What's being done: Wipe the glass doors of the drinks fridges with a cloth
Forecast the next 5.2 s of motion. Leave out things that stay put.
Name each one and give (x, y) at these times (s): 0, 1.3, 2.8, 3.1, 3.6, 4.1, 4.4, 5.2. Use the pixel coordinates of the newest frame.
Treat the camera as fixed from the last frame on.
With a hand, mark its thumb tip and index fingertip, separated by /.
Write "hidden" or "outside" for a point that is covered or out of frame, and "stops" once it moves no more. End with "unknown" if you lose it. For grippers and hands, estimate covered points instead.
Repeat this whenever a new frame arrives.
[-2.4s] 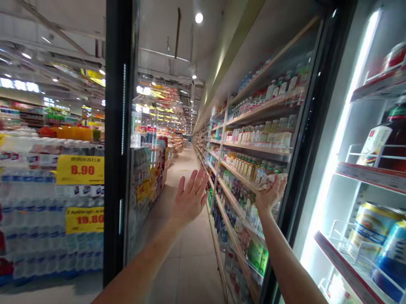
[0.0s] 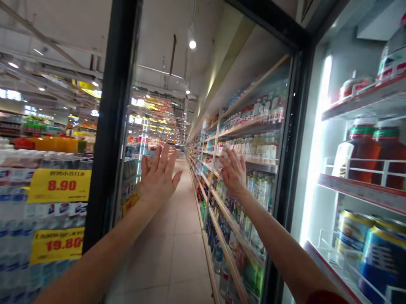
crumpled white cloth: (227, 158) (164, 166) (201, 193) (224, 182) (248, 194) (230, 208) (258, 209) (249, 210)
left hand: (181, 172)/(177, 151) (135, 163)/(130, 137) (156, 205)/(151, 186) (156, 205)/(151, 186) unknown
right hand: (229, 168)/(223, 156) (175, 172)/(161, 165) (200, 205)/(193, 197) (218, 198)/(216, 186) (238, 200)/(242, 187) (234, 212)/(231, 199) (254, 211)/(260, 198) (240, 216)/(242, 202)

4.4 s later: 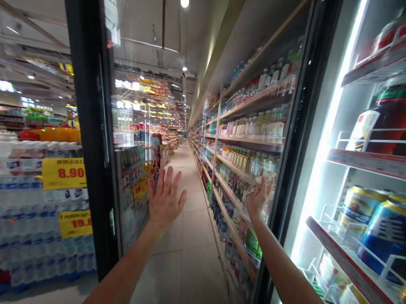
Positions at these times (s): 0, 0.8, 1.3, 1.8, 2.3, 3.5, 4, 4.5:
crumpled white cloth: (261, 187) (252, 188) (234, 194) (207, 202) (231, 203) (242, 190) (240, 188) (233, 191)
right hand: (256, 189)/(262, 176) (242, 194)/(244, 181) (230, 201)/(229, 190) (213, 208)/(207, 201) (230, 210)/(225, 201) (239, 198)/(235, 188) (238, 196)/(234, 187) (232, 196)/(226, 189)

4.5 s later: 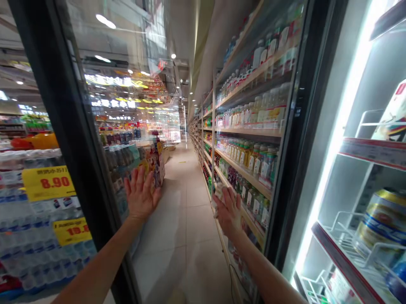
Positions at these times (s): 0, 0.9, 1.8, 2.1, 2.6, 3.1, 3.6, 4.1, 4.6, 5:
crumpled white cloth: (222, 198) (218, 196) (220, 201) (185, 215) (225, 225) (206, 235) (157, 259) (178, 293) (182, 292) outside
left hand: (161, 186)/(153, 170) (165, 180)/(158, 166) (170, 203)/(164, 195) (167, 228)/(163, 222) (169, 236)/(164, 227) (169, 236)/(164, 227) (142, 272)/(134, 266) outside outside outside
right hand: (221, 205)/(213, 196) (217, 204)/(209, 195) (211, 204)/(208, 194) (187, 217)/(180, 211) (219, 228)/(219, 218) (204, 237)/(202, 230) (161, 264)/(152, 258) (169, 295)/(166, 284) (179, 299)/(174, 291) outside

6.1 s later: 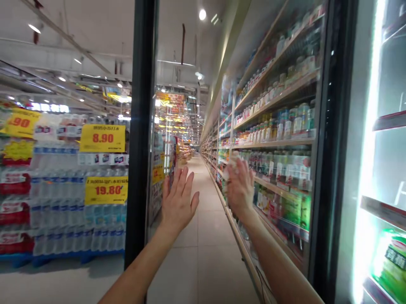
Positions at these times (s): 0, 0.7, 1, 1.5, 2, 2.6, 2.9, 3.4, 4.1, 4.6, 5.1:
crumpled white cloth: (234, 169) (262, 186) (259, 191) (251, 193) (261, 189) (209, 203) (222, 206) (219, 218) (198, 233) (206, 207) (212, 189)
left hand: (196, 191)/(193, 171) (218, 196)/(217, 177) (217, 196)/(216, 178) (216, 198)/(216, 180) (194, 214)/(191, 195) (193, 228)/(194, 210) (224, 211)/(223, 196) (217, 231)/(221, 218) (191, 240)/(201, 234) (204, 219)/(215, 212) (217, 216)/(226, 208)
right hand: (233, 179)/(229, 165) (260, 192)/(258, 179) (259, 199)/(256, 185) (258, 203)/(253, 190) (249, 201)/(249, 186) (215, 213)/(215, 199) (229, 223)/(231, 208) (236, 222)/(240, 208) (233, 222)/(236, 208) (233, 212)/(237, 196) (254, 209)/(261, 194)

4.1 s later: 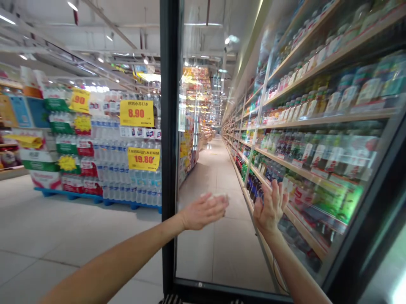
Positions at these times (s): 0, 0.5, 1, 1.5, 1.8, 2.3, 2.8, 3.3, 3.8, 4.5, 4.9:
crumpled white cloth: (220, 202) (230, 179) (238, 163) (282, 208) (313, 192) (337, 201) (326, 137) (271, 120) (244, 154) (236, 150) (227, 132)
left hand: (214, 207)/(224, 204) (228, 190)/(240, 185) (241, 189)/(252, 183) (283, 211)/(291, 209) (307, 204)/(314, 201) (339, 204)/(347, 202) (325, 157)/(334, 151) (277, 140)/(288, 128) (234, 153)/(246, 145) (224, 149)/(236, 140) (233, 150)/(243, 140)
right hand: (258, 198)/(263, 185) (259, 189)/(266, 172) (284, 189)/(297, 174) (311, 200)/(326, 185) (333, 204)/(350, 189) (367, 213)/(385, 198) (346, 189)/(365, 173) (305, 155)/(319, 138) (276, 154)/(287, 136) (266, 155)/(276, 138) (268, 156)/(276, 138)

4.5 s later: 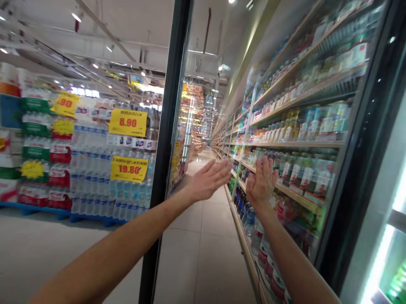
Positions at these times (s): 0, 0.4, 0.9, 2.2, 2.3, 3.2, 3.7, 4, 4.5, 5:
crumpled white cloth: (224, 168) (217, 152) (236, 150) (199, 170) (200, 170) (245, 166) (224, 116) (229, 153) (197, 138) (220, 182)
left hand: (213, 167)/(225, 160) (222, 168)/(230, 160) (234, 161)/(244, 153) (201, 188)/(209, 182) (199, 188)/(207, 182) (239, 171)/(249, 168) (229, 139)/(237, 131) (225, 159)/(235, 153) (208, 153)/(215, 145) (212, 178)/(223, 173)
right hand: (250, 174)/(257, 159) (251, 175)/(258, 160) (261, 176)/(270, 161) (250, 184)/(255, 169) (249, 184)/(255, 170) (265, 186)/(273, 172) (267, 177)/(278, 163) (262, 176)/(272, 163) (248, 174)/(256, 159) (247, 176)/(254, 161)

